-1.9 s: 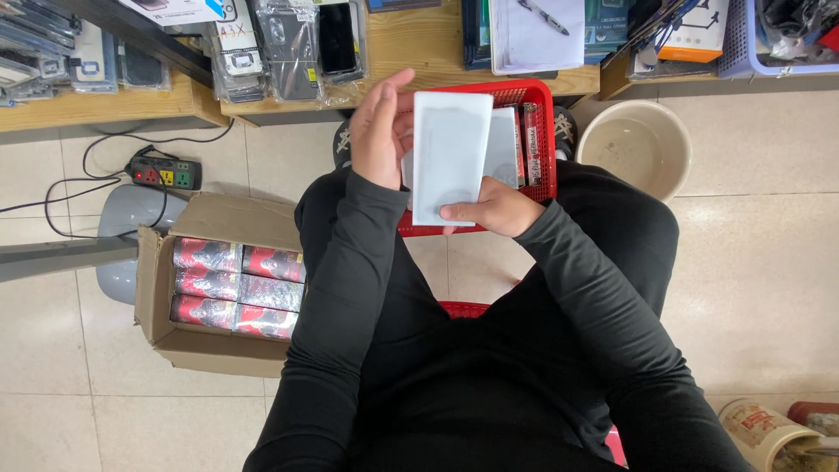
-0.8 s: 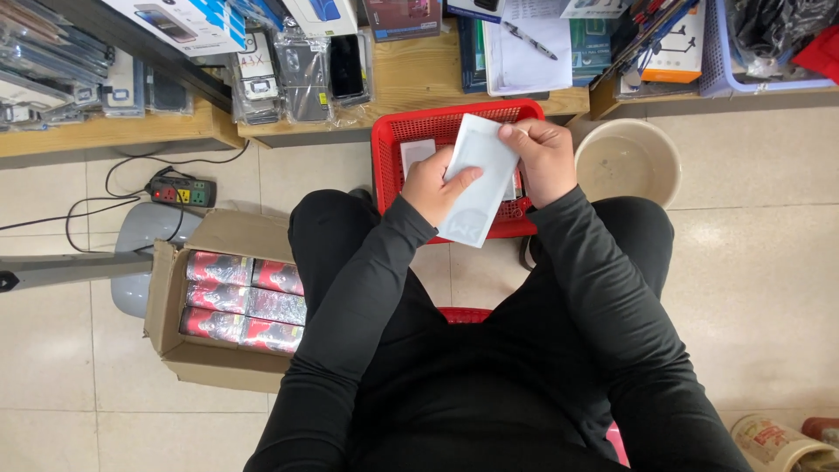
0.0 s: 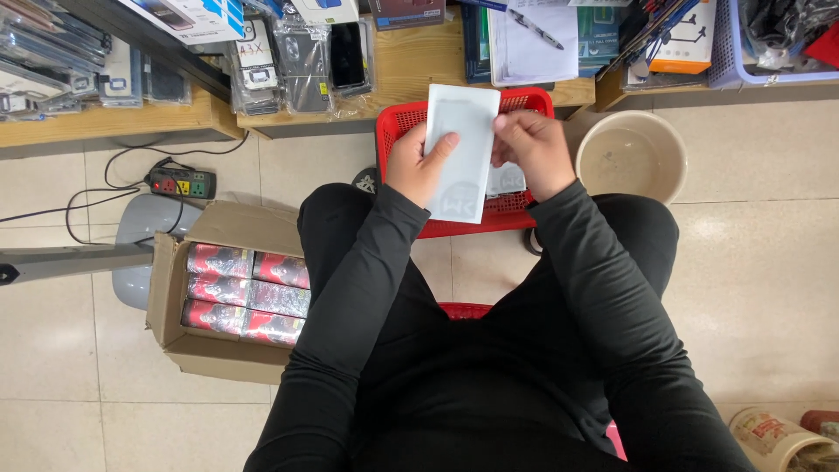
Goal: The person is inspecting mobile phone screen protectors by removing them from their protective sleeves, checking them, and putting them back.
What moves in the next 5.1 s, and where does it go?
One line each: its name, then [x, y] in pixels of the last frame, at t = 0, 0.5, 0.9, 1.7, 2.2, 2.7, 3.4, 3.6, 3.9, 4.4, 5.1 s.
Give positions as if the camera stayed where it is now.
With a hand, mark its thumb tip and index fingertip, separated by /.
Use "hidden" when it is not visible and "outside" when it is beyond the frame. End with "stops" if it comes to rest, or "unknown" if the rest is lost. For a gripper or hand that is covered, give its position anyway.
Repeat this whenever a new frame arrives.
white sleeve with protector inside: [460, 153] [433, 138] [448, 128] [412, 144] [420, 152] stops
white protective sleeve: [506, 178] [506, 178] [506, 178] [506, 178] [506, 178] [468, 130] [346, 74] [400, 112] [428, 119] [426, 118] [440, 134]
left hand: [461, 129]/[452, 142] [416, 107]/[419, 126] [354, 87]/[348, 83] [515, 222]/[511, 206] [504, 205]/[496, 184] [491, 209]/[484, 191] [417, 101]/[411, 87] [412, 108]/[460, 102] [395, 107]/[460, 107] [418, 135]/[480, 115] [423, 125]/[471, 113]
right hand: [496, 117]/[494, 135] [445, 188]/[445, 199] [465, 171]/[469, 183] [433, 182]/[445, 192] [450, 171]/[468, 165] [490, 162]/[531, 148] [464, 110]/[459, 112] [445, 155]/[442, 166] [435, 195]/[443, 213] [441, 196]/[448, 199] [432, 210]/[448, 228]

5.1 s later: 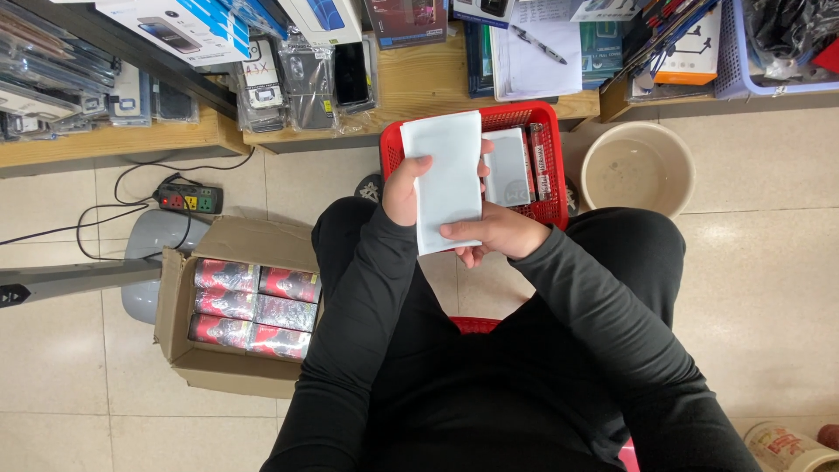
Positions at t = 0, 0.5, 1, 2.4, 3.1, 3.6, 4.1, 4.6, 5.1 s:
white protective sleeve: [446, 181] [458, 180] [490, 227] [493, 266] [469, 196] [450, 183] [427, 180] [418, 191] [445, 242]
black screen protector with eagle print: hidden [460, 113] [505, 151] [499, 193] [468, 195] [449, 185] [437, 167] [440, 165] [454, 175]
left hand: [429, 150]/[477, 137] [441, 157]/[486, 155] [475, 181]/[527, 198] [469, 174]/[533, 187] [440, 153]/[499, 154] [420, 143]/[476, 135] [410, 151]/[410, 125] [406, 152]/[407, 136] [414, 138]/[481, 134]
right hand: [438, 231]/[455, 248] [447, 211]/[454, 221] [545, 158]/[492, 120] [551, 128]/[508, 123] [519, 152]/[491, 119] [487, 185]/[493, 118] [450, 229]/[452, 147] [451, 228]/[460, 141] [470, 219]/[487, 123]

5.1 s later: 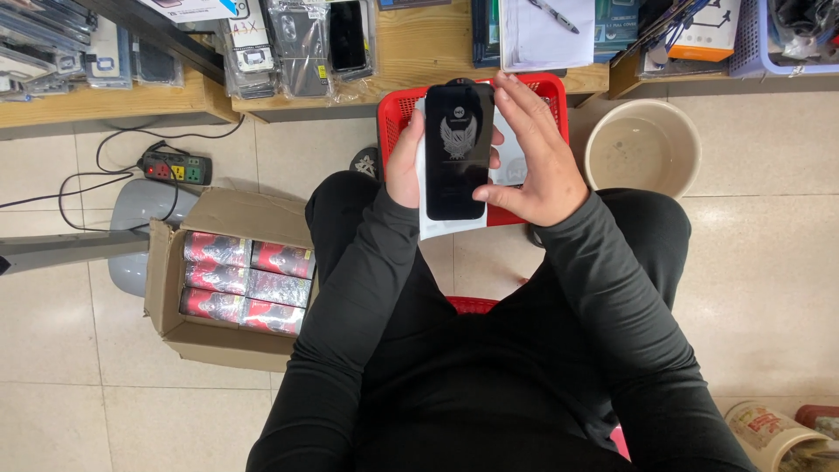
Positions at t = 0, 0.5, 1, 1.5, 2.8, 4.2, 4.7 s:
white protective sleeve: [450, 223] [456, 234] [414, 214] [442, 231] [438, 237] [417, 220] [441, 232]
black screen protector with eagle print: [459, 149] [468, 162] [418, 130] [460, 158] [466, 170] [432, 131] [461, 161]
left hand: [417, 107]/[489, 104] [436, 121]/[487, 114] [374, 96]/[444, 102] [430, 120]/[474, 117] [441, 126]/[493, 136] [390, 99]/[465, 111] [434, 117]/[462, 100]
right hand: [475, 198]/[497, 91] [485, 183]/[478, 111] [423, 244]/[397, 192] [467, 191]/[442, 137] [500, 168]/[479, 104] [432, 246]/[396, 202] [466, 201]/[437, 147]

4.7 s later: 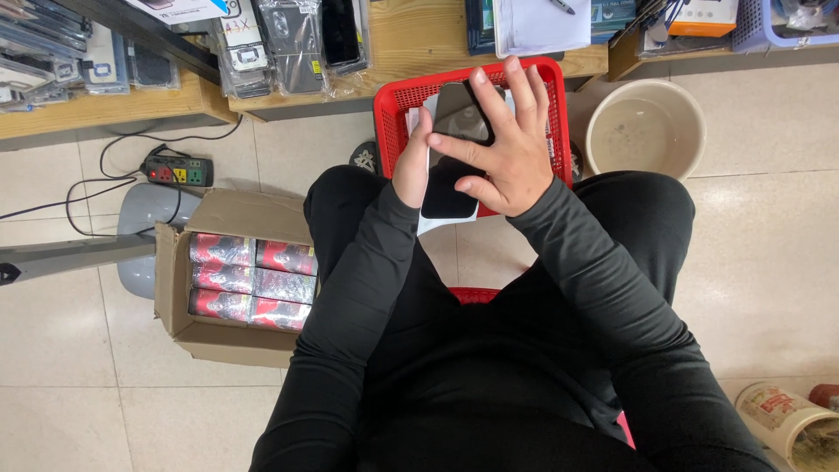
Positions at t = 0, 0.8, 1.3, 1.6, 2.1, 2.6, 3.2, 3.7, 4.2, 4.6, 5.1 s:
white protective sleeve: [439, 223] [436, 225] [457, 217] [436, 200] [407, 181] [396, 158] [403, 168] [404, 173] [420, 177] [453, 188] [464, 137]
black screen protector with eagle print: [456, 149] [465, 156] [454, 139] [423, 121] [379, 105] [380, 99] [372, 101] [383, 103] [439, 130] [477, 155] [481, 150]
left hand: [426, 107]/[455, 88] [438, 120]/[494, 133] [414, 100]/[478, 104] [379, 89]/[438, 75] [332, 85]/[385, 60] [323, 83]/[333, 49] [310, 87]/[328, 44] [327, 84]/[341, 41] [415, 104]/[432, 51] [476, 140]/[483, 83] [499, 148]/[485, 83]
right hand: [461, 189]/[429, 136] [498, 149]/[488, 73] [497, 135]/[484, 68] [463, 167]/[447, 100] [452, 196]/[425, 139] [431, 221]/[403, 165] [460, 183]/[438, 126] [454, 211]/[425, 153] [460, 219]/[425, 171] [512, 169]/[468, 119] [491, 125]/[493, 62]

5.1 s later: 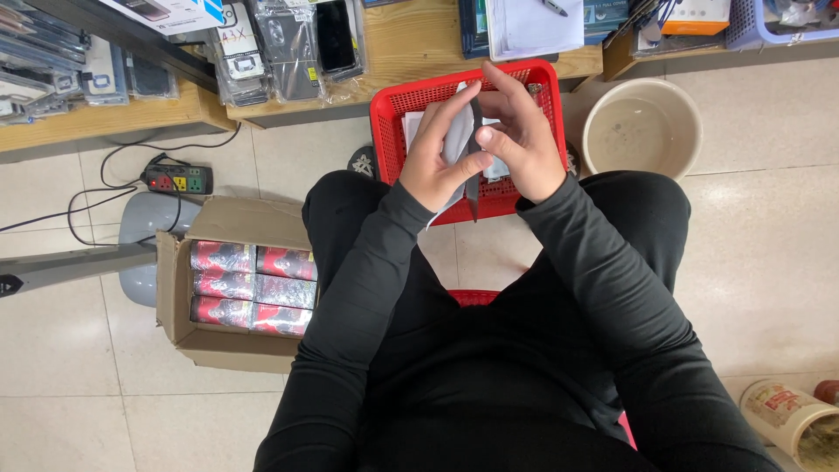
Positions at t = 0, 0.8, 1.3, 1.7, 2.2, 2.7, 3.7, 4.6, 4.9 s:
white protective sleeve: [456, 142] [446, 159] [450, 165] [447, 166] [446, 170] [449, 169] [451, 172] [454, 157] [460, 139]
black screen protector with eagle print: [473, 155] [511, 146] [513, 150] [511, 146] [512, 146] [508, 145] [508, 147] [486, 135] [471, 126]
left hand: [491, 152]/[476, 88] [460, 130]/[443, 68] [464, 131]/[461, 78] [460, 124]/[478, 92] [451, 125]/[478, 111] [458, 123]/[479, 102] [458, 126]/[474, 98] [467, 121]/[458, 82] [485, 135]/[460, 80]
right hand: [481, 130]/[483, 67] [555, 90]/[499, 53] [558, 96]/[502, 64] [553, 87]/[502, 57] [558, 92]/[509, 54] [554, 94]/[509, 51] [550, 86]/[506, 58] [504, 106]/[512, 50] [482, 118]/[509, 60]

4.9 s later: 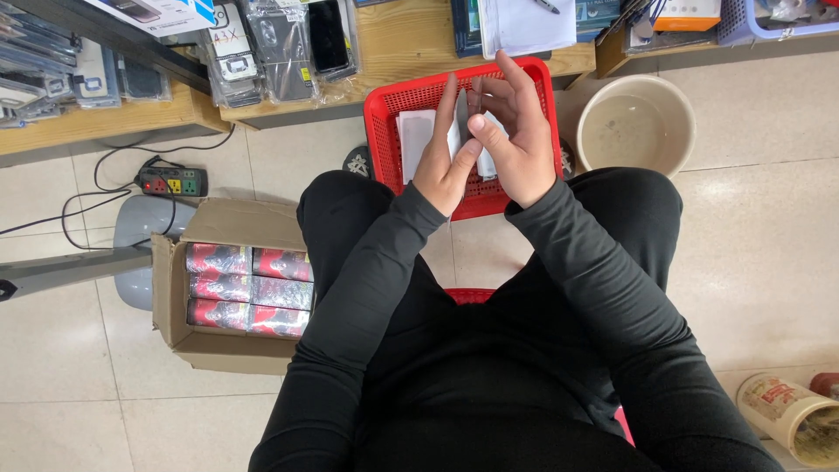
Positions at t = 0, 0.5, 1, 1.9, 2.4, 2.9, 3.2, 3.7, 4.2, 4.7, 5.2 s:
white protective sleeve: [454, 138] [443, 217] [443, 217] [458, 136] [451, 142] [457, 157] [461, 164] [456, 150] [452, 143] [464, 169] [455, 170]
black screen protector with eagle print: [464, 125] [443, 145] [438, 138] [478, 138] [495, 138] [518, 111] [552, 81] [537, 89] [518, 98] [490, 102] hidden
left hand: [478, 134]/[453, 79] [406, 127]/[471, 100] [401, 115]/[465, 95] [466, 140]/[478, 117] [462, 135]/[439, 153] [455, 137]/[457, 112] [460, 131]/[464, 121] [463, 134]/[464, 124] [469, 135]/[465, 130] [471, 136]/[452, 158] [455, 119]/[452, 113]
right hand: [474, 117]/[500, 58] [524, 83]/[521, 115] [533, 117]/[539, 139] [492, 107]/[499, 52] [515, 104]/[513, 34] [557, 71]/[547, 21] [612, 51]/[601, 20] [592, 58]/[588, 32] [573, 57]/[586, 38] [490, 96]/[504, 59] [464, 143]/[463, 103]

